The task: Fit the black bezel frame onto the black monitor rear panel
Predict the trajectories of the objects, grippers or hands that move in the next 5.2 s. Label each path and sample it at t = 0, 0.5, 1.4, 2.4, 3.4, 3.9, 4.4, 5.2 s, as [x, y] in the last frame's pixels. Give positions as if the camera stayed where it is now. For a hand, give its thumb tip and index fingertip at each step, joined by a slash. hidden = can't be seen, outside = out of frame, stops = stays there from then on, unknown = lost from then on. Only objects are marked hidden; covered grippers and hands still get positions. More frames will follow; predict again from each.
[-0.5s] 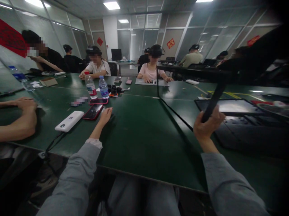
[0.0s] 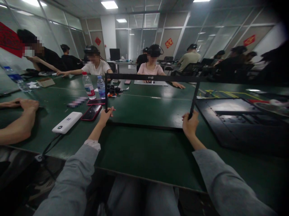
black monitor bezel frame: [149, 103] [148, 101] [149, 104] [149, 103] [149, 102] [145, 106] [144, 109] [144, 110]
left hand: [114, 107]/[114, 110] [108, 104]/[108, 112] [109, 105]/[107, 113] [111, 106]/[109, 114] [110, 108]/[110, 113] unknown
right hand: [187, 114]/[190, 110] [184, 114]/[186, 114] [183, 112]/[179, 117] [181, 113]/[178, 118] [180, 113]/[178, 117] [176, 116]/[176, 118] [176, 116]/[178, 114] [176, 118]/[178, 116]

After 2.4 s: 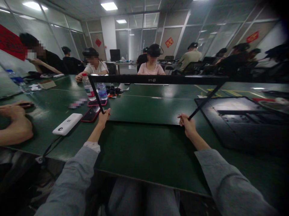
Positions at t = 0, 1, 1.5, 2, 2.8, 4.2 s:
black monitor bezel frame: [149, 103] [149, 102] [145, 107] [144, 109] [144, 111] [143, 114]
right hand: [182, 113]/[179, 118] [181, 113]/[179, 117] [177, 116]/[177, 118] [177, 116]/[179, 114] [177, 118]/[179, 116] [179, 120]/[179, 119]

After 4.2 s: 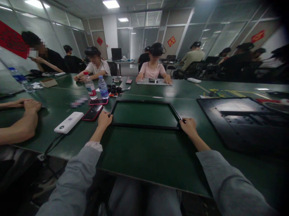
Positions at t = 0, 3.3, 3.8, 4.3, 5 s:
black monitor bezel frame: [144, 114] [153, 84] [150, 104] [153, 105] [150, 108]
black monitor rear panel: [247, 120] [150, 110] stops
left hand: [112, 115]/[110, 114] [118, 109]/[116, 109] [123, 114]/[120, 112] [123, 117]/[121, 115] [123, 118]/[121, 117]
right hand: [180, 120]/[181, 119] [174, 119]/[178, 112] [191, 109]/[189, 110] [186, 117]/[189, 111] [186, 120]/[187, 114]

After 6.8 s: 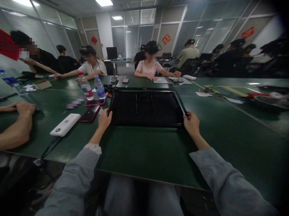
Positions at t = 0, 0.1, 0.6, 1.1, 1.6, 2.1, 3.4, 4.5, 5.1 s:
right hand: [184, 116]/[185, 112] [184, 115]/[185, 111] [182, 115]/[183, 112] [182, 115]/[184, 112] [178, 114]/[180, 113] [178, 115]/[179, 113] [177, 113]/[178, 113] [176, 116]/[179, 113] [176, 116]/[179, 113]

